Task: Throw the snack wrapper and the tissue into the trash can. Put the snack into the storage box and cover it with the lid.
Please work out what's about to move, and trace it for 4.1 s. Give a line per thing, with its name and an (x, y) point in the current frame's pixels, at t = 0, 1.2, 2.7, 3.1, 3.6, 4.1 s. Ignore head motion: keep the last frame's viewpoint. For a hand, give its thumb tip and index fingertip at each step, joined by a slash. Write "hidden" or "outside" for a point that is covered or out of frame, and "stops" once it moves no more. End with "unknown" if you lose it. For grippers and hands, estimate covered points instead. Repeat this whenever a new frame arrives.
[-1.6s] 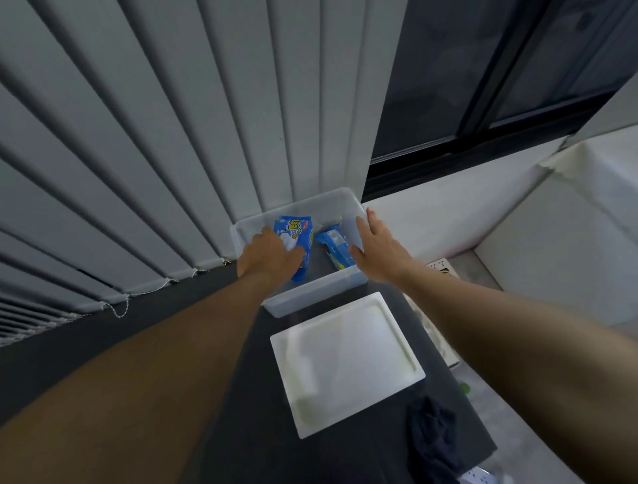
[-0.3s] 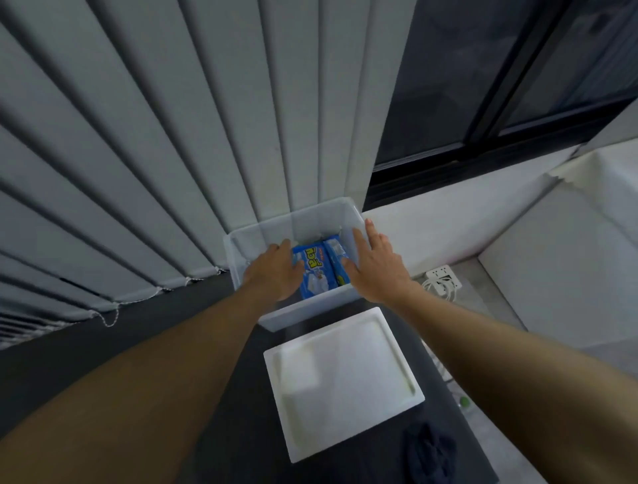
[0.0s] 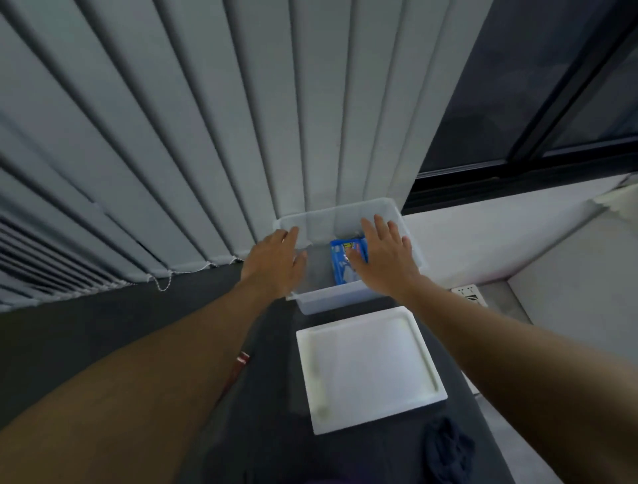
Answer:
Choco Pie packet: hidden outside (180, 311) (230, 292) (219, 296) (225, 272)
silver-white snack packet: hidden outside (252, 284) (328, 257) (309, 263) (312, 258)
left hand: (303, 250)/(293, 226) (107, 480)/(102, 451) (182, 315)/(170, 308) (237, 289)/(222, 289) (220, 298)/(210, 293) (227, 273)/(219, 268)
right hand: (350, 248)/(365, 221) (122, 456)/(128, 403) (254, 287)/(258, 264) (330, 254)/(336, 252) (309, 276)/(311, 254) (316, 244)/(321, 229)

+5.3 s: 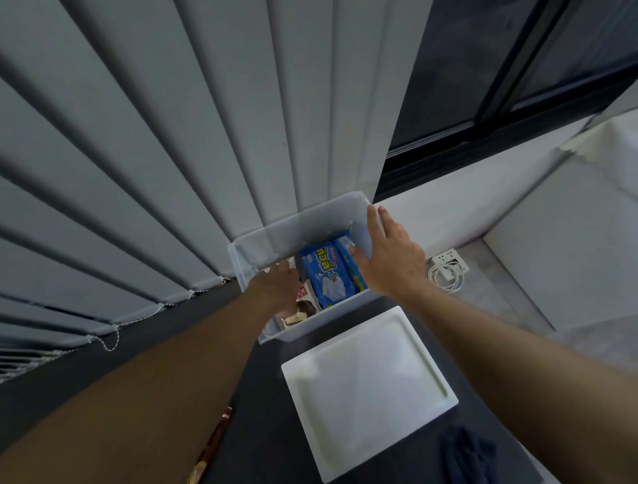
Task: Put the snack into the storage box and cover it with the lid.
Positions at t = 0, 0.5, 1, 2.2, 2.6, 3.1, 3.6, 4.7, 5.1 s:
Choco Pie packet: (300, 302) (306, 302) (289, 313) (289, 313) (289, 313) (289, 313) (289, 313) hidden hidden
brown Koko Krunch bag: (210, 446) (210, 446) (210, 446) (187, 443) (162, 400) (253, 277) (308, 267) (308, 290) (308, 290)
left hand: (294, 308)/(292, 275) (304, 305)/(296, 268) (267, 281)/(255, 242) (134, 482)/(120, 464) (106, 430)/(99, 404) (206, 279)/(202, 264) (282, 254)/(275, 253) (289, 322)/(279, 291) (296, 390)/(272, 372)
right hand: (352, 245)/(372, 204) (351, 245)/(371, 204) (328, 258)/(347, 216) (203, 433)/(200, 391) (197, 378)/(198, 371) (293, 261)/(286, 245) (342, 271)/(338, 257) (380, 303)/(373, 284) (402, 360)/(413, 327)

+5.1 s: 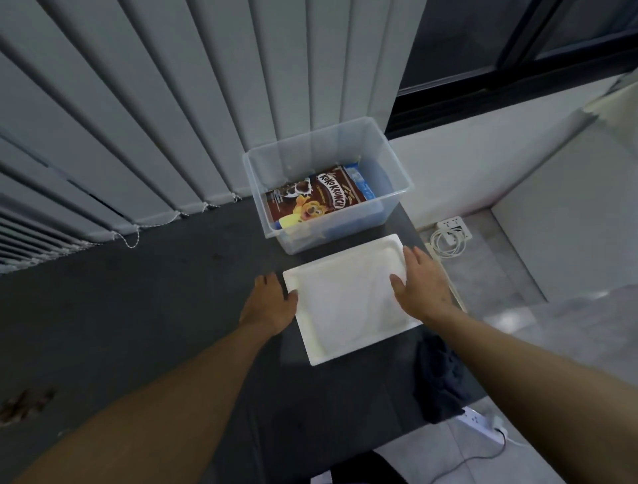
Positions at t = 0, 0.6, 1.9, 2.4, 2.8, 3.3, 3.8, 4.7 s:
white rectangular lid: (352, 297) (356, 294) (324, 177) (326, 171) stops
left hand: (294, 289)/(274, 276) (302, 296)/(287, 284) (254, 178)/(248, 176) (261, 166)/(251, 170) (262, 165)/(246, 160) (274, 158)/(246, 136) (305, 161)/(287, 138) (264, 182)/(253, 157)
right hand: (393, 276)/(406, 250) (416, 271)/(417, 261) (391, 149)/(387, 153) (386, 151)/(387, 141) (361, 139)/(382, 116) (355, 141)/(378, 116) (329, 157)/(348, 128) (394, 152)/(395, 147)

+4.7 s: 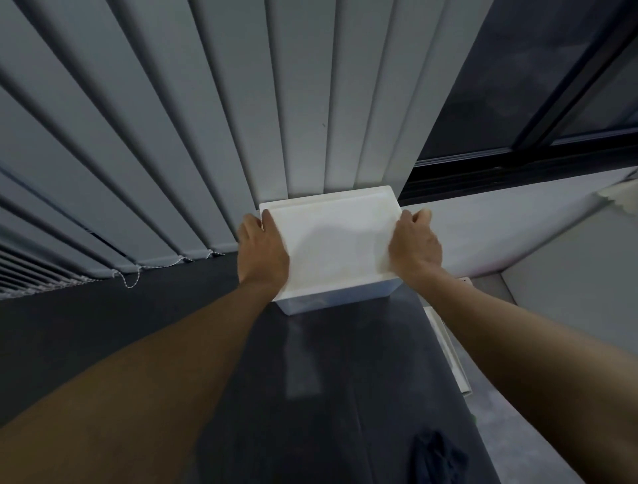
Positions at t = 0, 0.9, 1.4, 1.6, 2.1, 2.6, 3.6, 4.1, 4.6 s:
left hand: (270, 244)/(262, 218) (326, 231)/(319, 202) (319, 236)/(300, 206) (320, 237)/(299, 205) (321, 241)/(298, 210) (320, 240)/(303, 210) (243, 283)/(233, 244) outside outside
right hand: (404, 228)/(406, 223) (347, 220)/(357, 200) (348, 225)/(361, 200) (344, 229)/(361, 201) (343, 229)/(369, 204) (344, 241)/(363, 212) (303, 264)/(328, 228) (74, 372)/(130, 301) outside

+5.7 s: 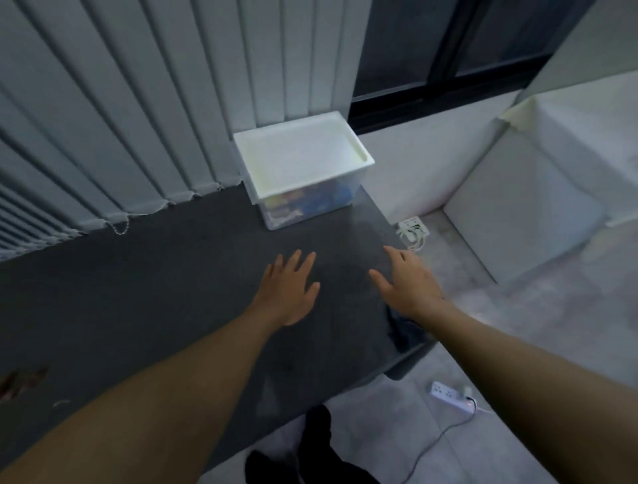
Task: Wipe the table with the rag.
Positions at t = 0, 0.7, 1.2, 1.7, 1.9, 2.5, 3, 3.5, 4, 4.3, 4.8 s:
dark navy rag: (405, 327) (389, 329) (301, 294) (214, 278) (194, 284) (176, 307) (155, 302) (161, 299) (188, 327) (208, 360) (216, 362)
left hand: (317, 281)/(311, 249) (336, 322)/(325, 278) (267, 287)/(255, 286) (187, 276)/(171, 280) (120, 302)/(138, 295) (111, 288)/(130, 279) (109, 276)/(106, 269) (123, 292)/(124, 265) (157, 352)/(158, 349) (179, 397)/(194, 356) (139, 359)/(136, 321)
right hand: (371, 270)/(388, 247) (376, 309)/(378, 301) (303, 297)/(312, 282) (208, 261)/(219, 255) (200, 266)/(200, 260) (166, 295)/(180, 300) (166, 296)/(171, 269) (172, 288)/(167, 267) (212, 335)/(215, 322) (225, 368)/(218, 336) (185, 336)/(187, 302)

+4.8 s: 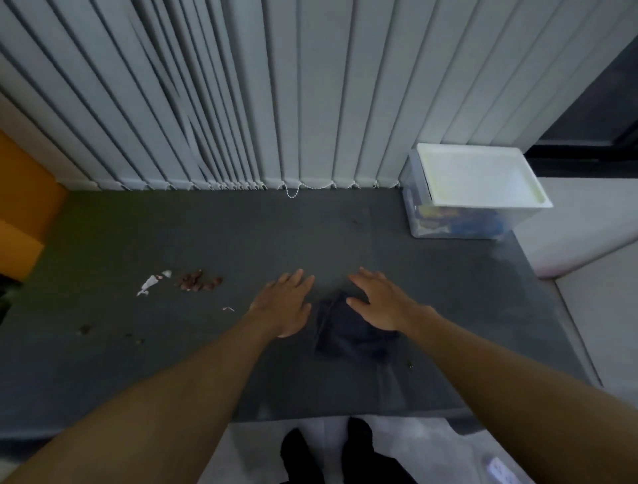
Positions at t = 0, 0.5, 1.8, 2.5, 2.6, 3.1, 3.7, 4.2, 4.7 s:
left hand: (309, 300)/(310, 270) (230, 260)/(212, 229) outside outside outside outside outside outside outside
right hand: (349, 297)/(351, 271) (271, 237)/(274, 209) outside outside outside outside outside/(103, 483) outside outside

